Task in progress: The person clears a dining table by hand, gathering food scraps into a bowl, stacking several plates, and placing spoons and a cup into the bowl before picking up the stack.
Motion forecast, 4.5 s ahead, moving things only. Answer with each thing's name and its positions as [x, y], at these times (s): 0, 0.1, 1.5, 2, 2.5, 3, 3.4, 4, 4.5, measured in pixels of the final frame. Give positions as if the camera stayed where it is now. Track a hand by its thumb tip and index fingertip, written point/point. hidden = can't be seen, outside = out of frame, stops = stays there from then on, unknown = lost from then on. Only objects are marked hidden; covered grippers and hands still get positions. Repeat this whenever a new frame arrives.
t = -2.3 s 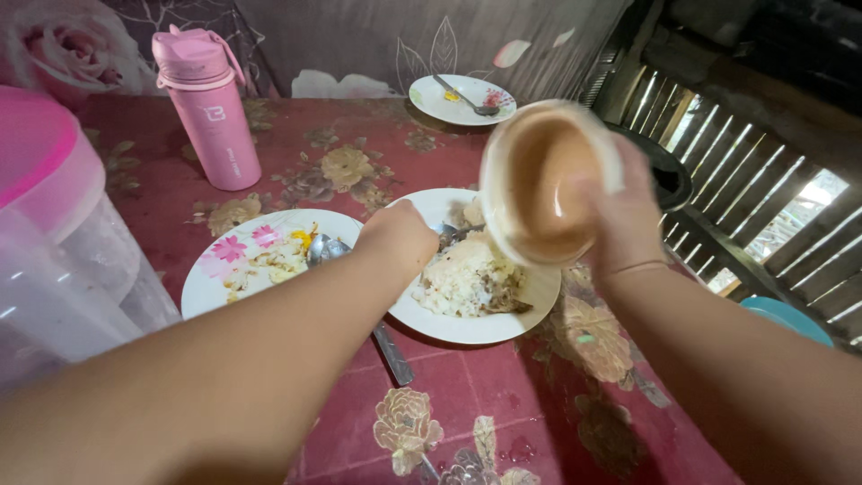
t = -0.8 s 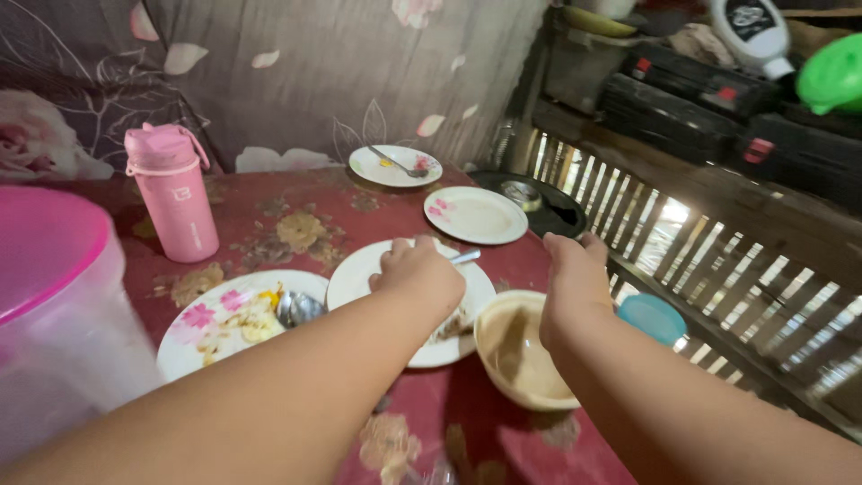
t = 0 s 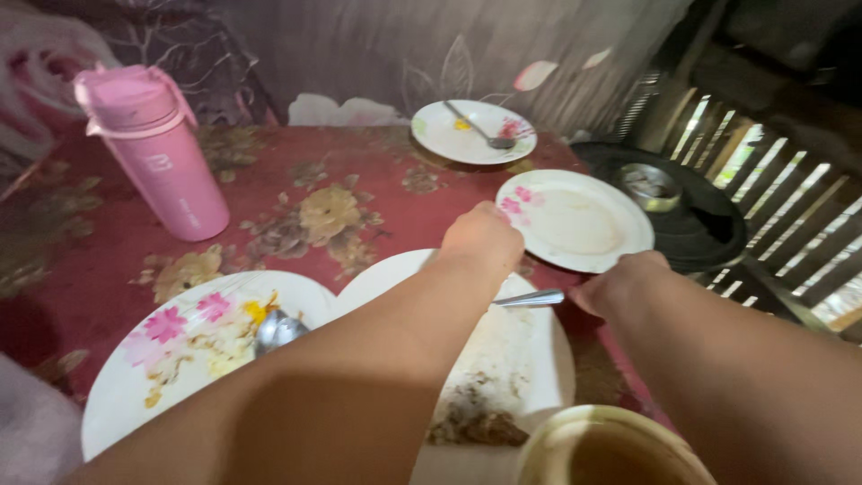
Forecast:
empty white plate with pink flowers: [575, 220] [575, 217] [572, 207] [578, 209] [533, 284] [522, 360] [530, 390] [538, 422] [548, 449]
left hand: [506, 243]/[500, 225] [495, 239]/[495, 225] [475, 249]/[474, 236] [475, 230]/[468, 234] [446, 268]/[458, 253] [441, 363]/[446, 331] [441, 415]/[445, 382] [443, 459]/[449, 422] [444, 480]/[461, 439]
right hand: [627, 262]/[606, 258] [621, 259]/[604, 257] [613, 236]/[604, 240] [636, 246]/[642, 254] [705, 385]/[659, 404] outside outside outside outside/[833, 445]

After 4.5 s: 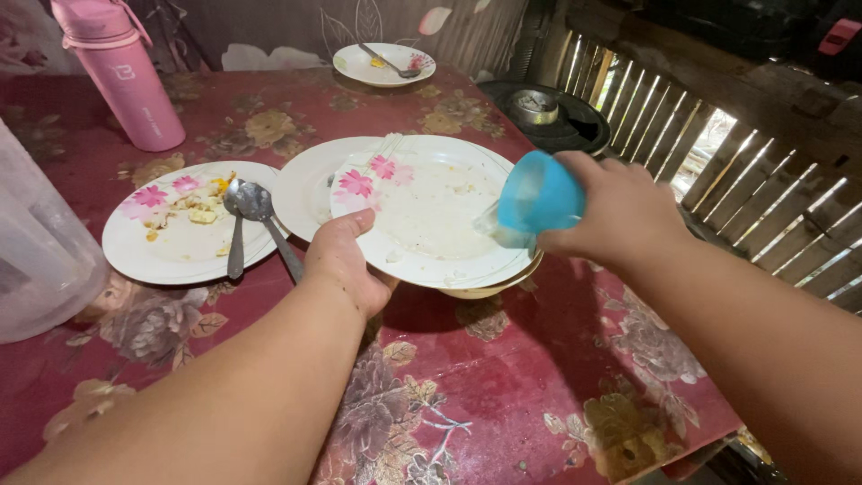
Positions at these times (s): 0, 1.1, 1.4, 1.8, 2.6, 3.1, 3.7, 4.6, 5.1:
empty white plate with pink flowers: [434, 212] [453, 188] [444, 201] [427, 208] [389, 185] [407, 174] [369, 187] [424, 132] [445, 132]
blue plastic cup: [541, 197] [619, 237] stops
left hand: [367, 214]/[379, 208] [352, 183]/[372, 185] [434, 218]/[387, 168] [450, 187]/[418, 154] [417, 202]/[400, 186] [462, 151]/[458, 122] [410, 133]/[407, 127] [376, 164]/[363, 142] [396, 177]/[387, 157]
right hand: [548, 252]/[564, 160] [548, 169]/[501, 191] [534, 194]/[490, 184] [508, 182]/[462, 179] [469, 173]/[441, 168] [487, 129]/[444, 139] [444, 116]/[404, 122] [488, 80]/[477, 97] [517, 84]/[504, 106]

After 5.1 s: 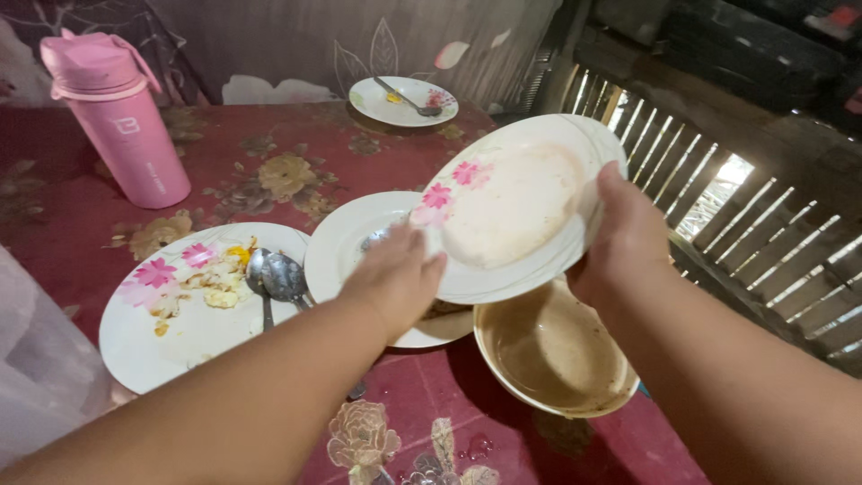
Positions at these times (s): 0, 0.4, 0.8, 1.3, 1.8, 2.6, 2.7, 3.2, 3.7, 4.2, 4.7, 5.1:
empty white plate with pink flowers: [516, 209] [523, 210] [476, 240] [499, 237] [512, 214] [483, 239] [447, 234] [367, 432] outside outside stops
metal spoon: [264, 294] [264, 294] [264, 294] [264, 294] [264, 294] [264, 294] [264, 294] [264, 294] [264, 294] [264, 294] [264, 294] [291, 273]
long metal spoon: [294, 292] [294, 292] [294, 292] [294, 292] [294, 292] [294, 292] [294, 292] [294, 292] [294, 292] [294, 292] [346, 291] [357, 282]
left hand: [455, 257]/[440, 229] [463, 251]/[437, 225] [528, 221]/[523, 186] [555, 170]/[522, 129] [523, 209]/[516, 169] [373, 205]/[396, 207] [340, 211]/[362, 209] [237, 365]/[281, 355] outside [304, 426]/[305, 414] [311, 315]/[310, 303] [310, 302]/[301, 289]
right hand: [617, 166]/[585, 181] [623, 175]/[581, 177] [577, 180]/[520, 185] [610, 163]/[549, 167] [620, 164]/[574, 168] [655, 236]/[633, 244] [693, 282]/[721, 285] [628, 387]/[619, 395] [459, 441]/[444, 467] [431, 398]/[420, 398] [360, 335]/[368, 326] [335, 337]/[327, 308]

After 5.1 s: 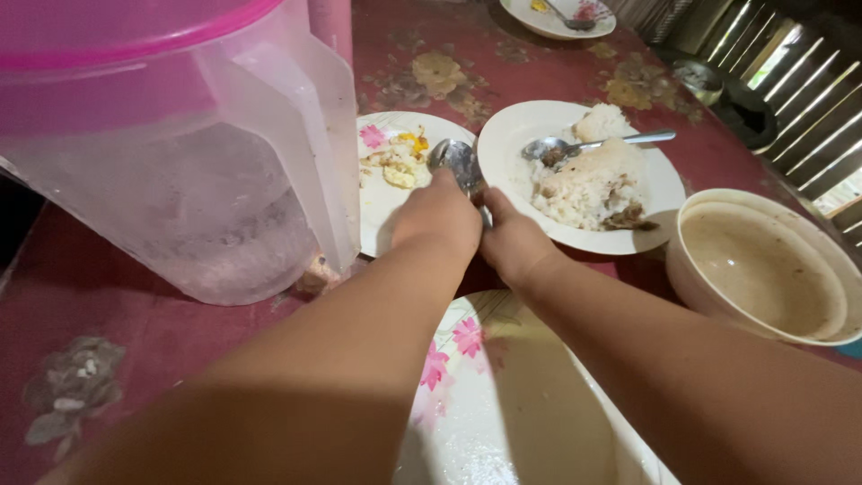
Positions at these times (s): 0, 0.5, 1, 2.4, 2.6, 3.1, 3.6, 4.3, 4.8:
pink-flowered plate with egg scraps: [404, 175] [404, 175] [404, 175] [404, 175] [404, 175] [404, 175] [404, 175] [391, 168] [365, 108]
metal spoon: [443, 168] [461, 230] [584, 339] [557, 335] [591, 385] [552, 375] [505, 455] stops
long metal spoon: [477, 195] [521, 282] [494, 391] stops
left hand: [459, 200]/[443, 188] [451, 272]/[463, 268] [564, 411]/[574, 396] [532, 357]/[518, 334] [534, 363]/[519, 312] [530, 371]/[518, 354] [398, 226]/[393, 225] [374, 190]/[374, 190] [369, 151]/[366, 152]
right hand: [476, 240]/[467, 211] [552, 364]/[537, 329] [569, 336]/[535, 360] [559, 414]/[525, 439] [580, 416]/[565, 450] [563, 419]/[544, 414] [574, 278]/[576, 290] [575, 237]/[564, 246] [561, 245]/[554, 255]

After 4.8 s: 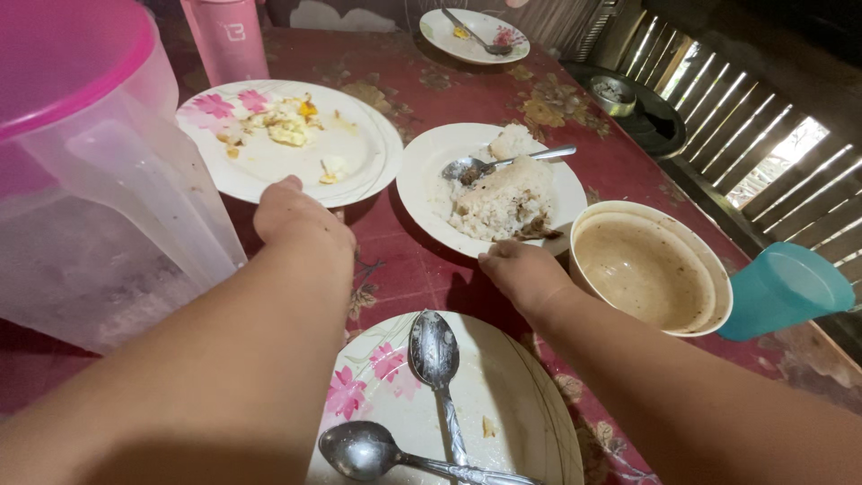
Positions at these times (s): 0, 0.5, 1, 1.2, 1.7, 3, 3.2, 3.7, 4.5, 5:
pink-flowered plate with egg scraps: [287, 143] [469, 147] [587, 244] [656, 298] [677, 397] outside outside outside outside outside
left hand: [296, 182]/[298, 182] [375, 177]/[382, 161] [439, 174]/[431, 157] [643, 246]/[639, 236] [782, 414]/[759, 370] outside outside outside outside outside
right hand: [485, 258]/[483, 267] [645, 153]/[546, 166] [735, 239]/[645, 219] [821, 288]/[706, 257] outside/[771, 332] outside outside outside outside outside

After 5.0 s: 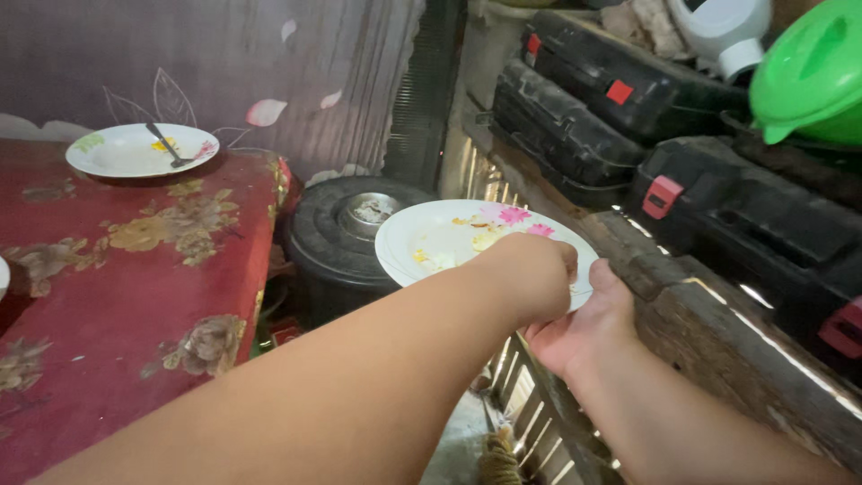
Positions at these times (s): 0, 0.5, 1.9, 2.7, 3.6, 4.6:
pink-flowered plate with egg scraps: [482, 256] [468, 230] [452, 185] [441, 183] [305, 202] [141, 237]
left hand: [552, 300]/[568, 277] [514, 239]/[519, 241] [368, 185]/[365, 186] [370, 185]/[363, 190] [180, 215]/[182, 216] [105, 230]/[92, 231]
right hand: [604, 264]/[555, 264] [552, 219]/[516, 216] [502, 172]/[481, 172] [491, 172]/[470, 174] [367, 158]/[332, 173] [196, 172]/[163, 193]

